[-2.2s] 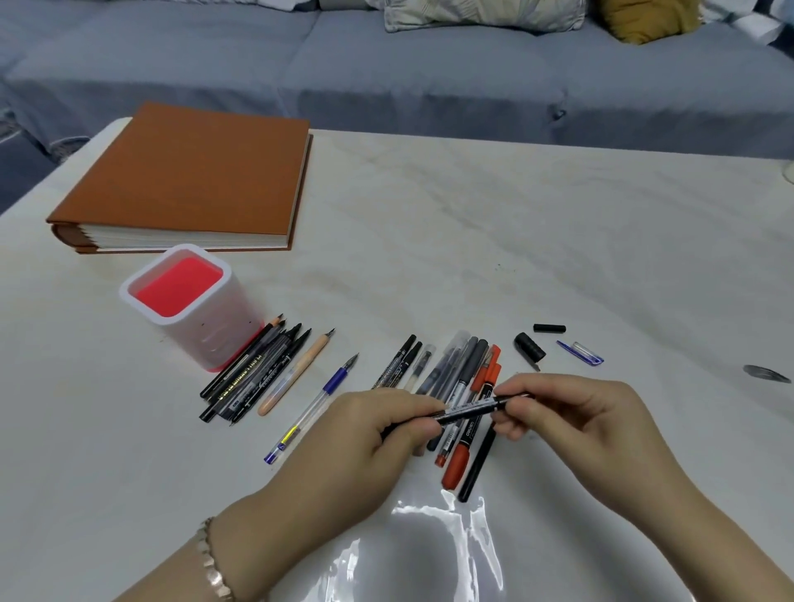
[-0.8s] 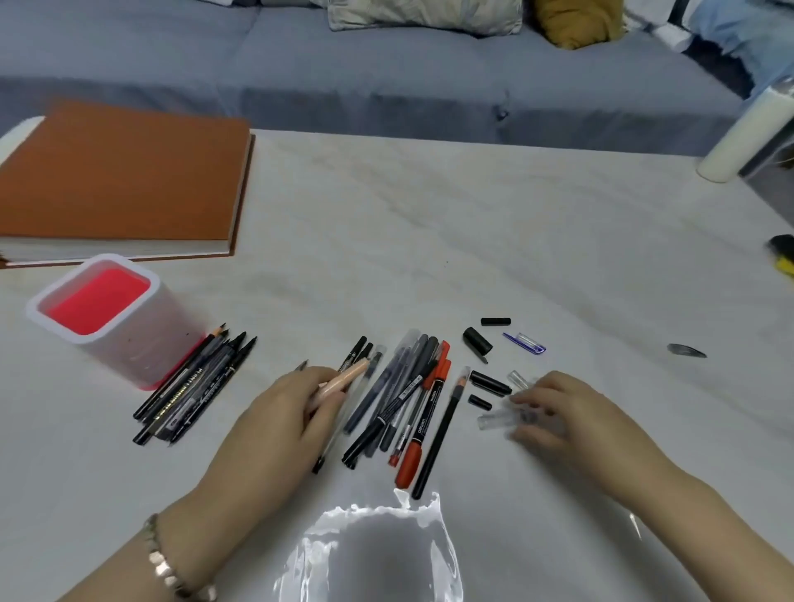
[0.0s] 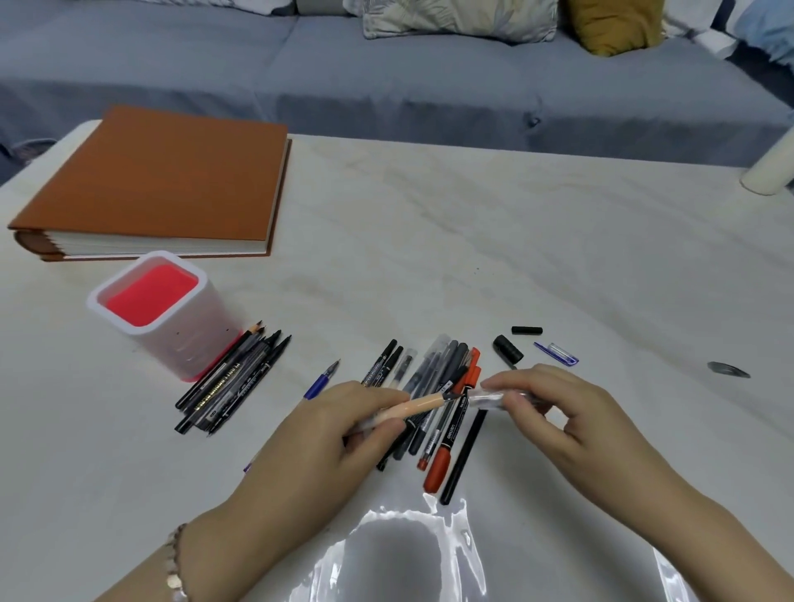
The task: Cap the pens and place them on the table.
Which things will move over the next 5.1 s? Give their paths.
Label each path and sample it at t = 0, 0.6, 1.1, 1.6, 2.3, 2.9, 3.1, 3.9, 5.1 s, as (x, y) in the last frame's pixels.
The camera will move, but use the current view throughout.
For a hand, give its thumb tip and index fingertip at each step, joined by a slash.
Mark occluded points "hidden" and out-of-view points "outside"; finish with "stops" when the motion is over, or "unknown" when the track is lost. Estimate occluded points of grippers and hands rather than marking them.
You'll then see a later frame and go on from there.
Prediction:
peach pen: (399, 411) (424, 434) (374, 453) (400, 402) stops
frosted pen cap with clip: (490, 400) (476, 420) (452, 387) (438, 367) stops
black twin-tip marker: (239, 376) (239, 376) (239, 376) (251, 357) (375, 391) (395, 408) (395, 410) (411, 424) (365, 391)
long black marker cap: (525, 395) (525, 395) (525, 395) (523, 396) (521, 397) (530, 388) (512, 379) (454, 424) (302, 388)
left hand: (409, 427)/(436, 416) (438, 443)/(441, 424) (353, 409)/(348, 439) (247, 419)/(246, 414) (376, 394)/(383, 391) (399, 419)/(407, 409) (397, 423)/(407, 406) (417, 427)/(427, 424) (354, 391)/(327, 371)
right hand: (507, 403)/(470, 395) (460, 426)/(437, 412) (428, 425)/(407, 415) (456, 398)/(432, 371) (518, 397)/(508, 378) (531, 393)/(519, 383) (513, 388)/(503, 380) (466, 423)/(441, 401) (509, 405)/(504, 405)

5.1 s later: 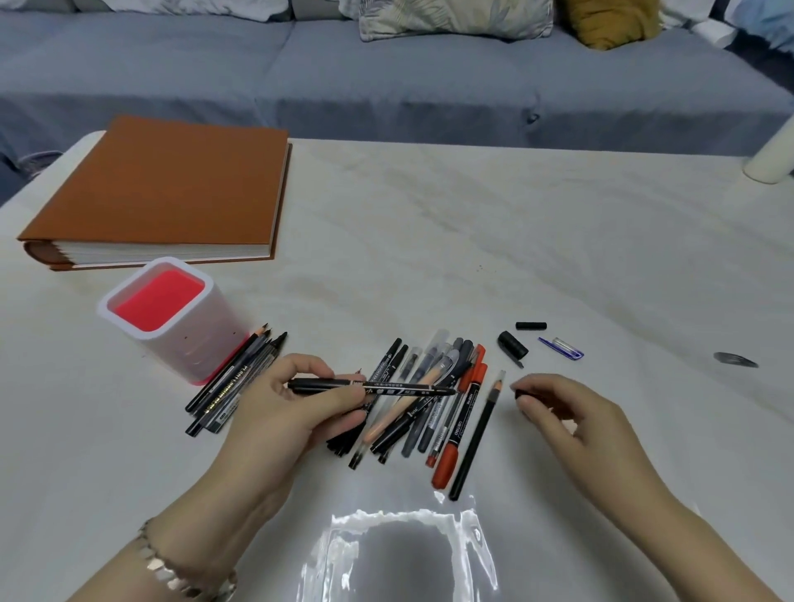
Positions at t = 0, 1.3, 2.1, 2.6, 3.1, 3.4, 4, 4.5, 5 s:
black twin-tip marker: (372, 389) (408, 426) (398, 395) (365, 388) (343, 375) (373, 376) (373, 368) (381, 365) (367, 385)
long black marker cap: (310, 386) (350, 432) (350, 417) (323, 414) hidden hidden hidden hidden hidden
short black pen cap: (520, 395) (486, 419) (524, 418) (531, 446) stops
black twin-tip marker: (376, 396) (376, 396) (376, 396) (376, 396) (376, 396) (353, 368) (335, 389) (370, 398) (379, 391)
black twin-tip marker: (372, 384) (372, 384) (372, 384) (372, 384) (372, 384) (363, 372) (343, 348) (328, 371) (328, 371)
small black marker tip cap: hidden hidden hidden hidden hidden hidden (416, 321) (456, 351) (504, 332)
left hand: (361, 389)/(334, 370) (407, 434)/(414, 439) (380, 403)/(395, 408) (356, 402)/(365, 399) (349, 404)/(333, 411) (370, 390)/(356, 398) (385, 380)/(378, 409) (406, 394)/(415, 404) (385, 408)/(402, 397)
right hand: (515, 399)/(510, 400) (477, 428)/(453, 417) (528, 413)/(514, 393) (531, 330)/(518, 319) (410, 402)/(398, 385) (419, 409)/(408, 395) (428, 353)/(418, 344) (441, 337)/(418, 366) (494, 322)/(480, 311)

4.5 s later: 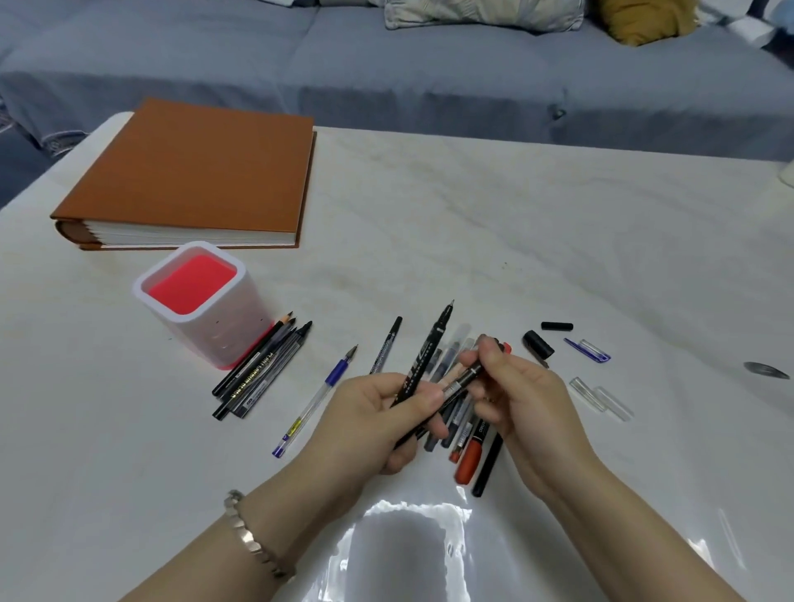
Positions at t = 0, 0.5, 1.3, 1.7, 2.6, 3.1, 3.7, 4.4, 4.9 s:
black twin-tip marker: (422, 359) (404, 379) (458, 400) (455, 391) (424, 388) (423, 394) (382, 361) (420, 361) (391, 389)
black twin-tip marker: (449, 393) (462, 389) (468, 375) (466, 371) (472, 399) (461, 418) (397, 392) (469, 373) (417, 380)
small black marker tip cap: (491, 349) (540, 332) (507, 370) (496, 366) (505, 366) hidden hidden (500, 341) (579, 329)
left hand: (439, 389)/(448, 399) (417, 401)/(435, 392) (454, 429)/(454, 461) (449, 399)/(430, 441) (436, 413)/(444, 413) (438, 429)/(446, 434) (379, 368)/(363, 371) (437, 376)/(429, 415) (408, 401)/(414, 421)
right hand: (476, 334)/(453, 361) (530, 321)/(516, 309) (511, 377)/(500, 354) (487, 366)/(488, 357) (506, 354)/(500, 345) (478, 388)/(471, 377) (429, 335)/(436, 327) (483, 339)/(472, 350) (560, 328)/(553, 320)

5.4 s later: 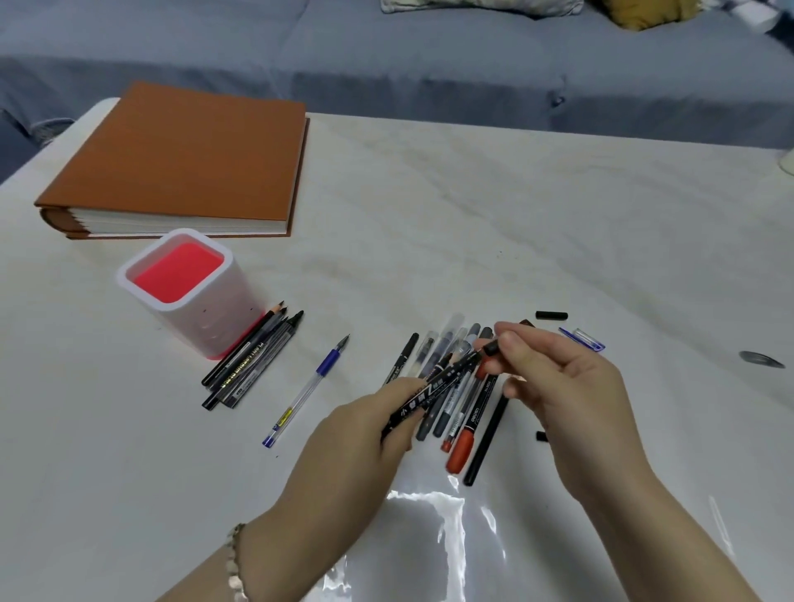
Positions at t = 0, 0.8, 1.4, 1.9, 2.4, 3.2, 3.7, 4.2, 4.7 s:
black twin-tip marker: (431, 392) (450, 398) (426, 356) (428, 360) (437, 376) (440, 362) (441, 397) (455, 398) (455, 398)
short black pen cap: (543, 437) (543, 437) (543, 437) (537, 360) (517, 388) hidden hidden hidden hidden
clear pen with blue grip: (306, 391) (306, 391) (306, 391) (306, 391) (306, 391) (306, 391) (315, 387) (364, 363) (417, 374)
clear cap with blue clip: (584, 339) (584, 339) (584, 339) (584, 339) (584, 339) (584, 339) (584, 339) (586, 336) (526, 350)
black twin-tip marker: hidden hidden (446, 367) (466, 386) (473, 406) (455, 368) (460, 391) (475, 399) (475, 399)
small black marker tip cap: (493, 348) (495, 371) (457, 313) (460, 314) (483, 328) (466, 334) (479, 333) hidden hidden
left hand: (424, 405)/(445, 402) (415, 425)/(452, 371) (435, 371)/(440, 383) (439, 389)/(437, 418) (446, 410)/(451, 417) (424, 380)/(437, 427) (315, 374)/(312, 368) (366, 362)/(373, 365) (421, 380)/(428, 380)
right hand: (496, 331)/(487, 324) (486, 366)/(476, 369) (534, 452)/(531, 428) (535, 357)/(523, 353) (499, 382)/(487, 385) (424, 365)/(431, 401) (454, 343)/(484, 366) (581, 337)/(579, 330) (540, 328)/(516, 349)

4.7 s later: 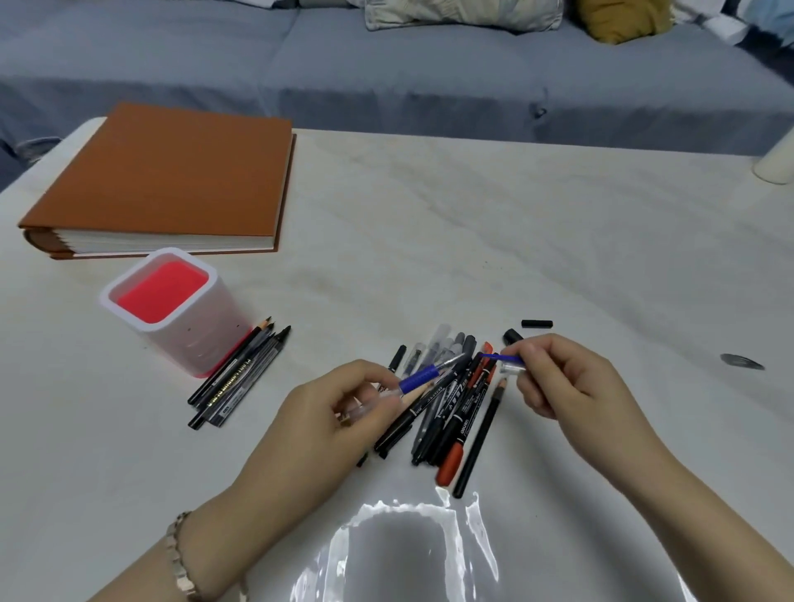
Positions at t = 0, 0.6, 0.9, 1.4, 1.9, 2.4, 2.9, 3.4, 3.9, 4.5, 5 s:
clear pen with blue grip: (399, 389) (409, 408) (414, 410) (415, 407) (405, 431) (400, 416) (436, 378) stops
clear cap with blue clip: (506, 361) (486, 379) (455, 403) (491, 379) (469, 416) (459, 394) (476, 342) stops
thick marker with silver label: (251, 377) (251, 377) (251, 377) (251, 377) (251, 377) (251, 377) (256, 357) (333, 367) (385, 387) (404, 405) (403, 382)
wide black cap with clip: (512, 338) (512, 338) (512, 338) (512, 338) (512, 338) (512, 338) (512, 344) (515, 325) (495, 331) (466, 379) (432, 358)
left hand: (404, 394)/(411, 394) (410, 421)/(421, 420) (420, 423)/(431, 395) (413, 427)/(425, 397) (405, 438)/(419, 418) (305, 369)/(304, 355) (241, 413)/(241, 390) (339, 375)/(351, 363) (407, 401)/(419, 395) (437, 419)/(432, 402) (399, 386)/(402, 408)
right hand: (521, 339)/(498, 360) (500, 344)/(464, 381) (468, 374)/(436, 392) (508, 347)/(477, 380) (441, 400)/(434, 418) (435, 397)/(426, 412) (510, 327)/(509, 310) (511, 328)/(506, 295) (494, 324)/(503, 307) (477, 361)/(455, 343) (478, 356)/(454, 351)

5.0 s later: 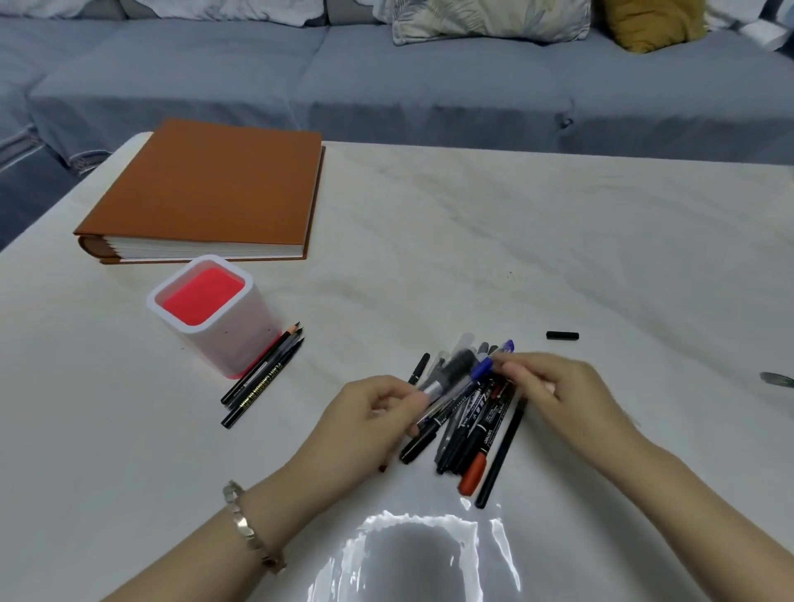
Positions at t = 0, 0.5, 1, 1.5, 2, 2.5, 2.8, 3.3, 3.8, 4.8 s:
slim black pen cap: (562, 335) (537, 345) (456, 387) (497, 369) (511, 395) (525, 404) (509, 422) (550, 428) (421, 354) (391, 349)
thick marker with silver label: (433, 389) (372, 392) (394, 390) stops
wide black cap with clip: (458, 366) (394, 361) (408, 365) stops
thin black pen with gold lettering: (263, 384) (263, 384) (279, 380) (372, 400) (416, 415) (454, 419) (468, 425) (513, 436) (387, 376) (362, 385)
black pencil: (261, 364) (261, 364) (261, 364) (261, 364) (261, 364) (261, 364) (261, 364) (261, 364) (261, 364) (292, 365)
clear tube cap: (591, 402) (591, 402) (591, 402) (591, 402) (591, 402) (591, 402) (591, 402) (591, 402) (554, 405) (463, 413)
left hand: (424, 393)/(427, 415) (359, 389)/(358, 374) (258, 411)/(259, 410) (393, 409)/(408, 394) (425, 429)/(444, 401) (438, 437)/(450, 408) (473, 431)/(479, 417) (500, 433)/(510, 450) (364, 386)/(386, 362) (296, 373)/(297, 378)
right hand: (502, 366)/(479, 360) (538, 347)/(527, 343) (456, 381)/(436, 374) (508, 349)/(491, 367) (529, 380)/(500, 398) (500, 371)/(490, 403) (537, 398)/(525, 451) (548, 400)/(536, 434) (570, 396)/(568, 398) (450, 407)/(449, 413)

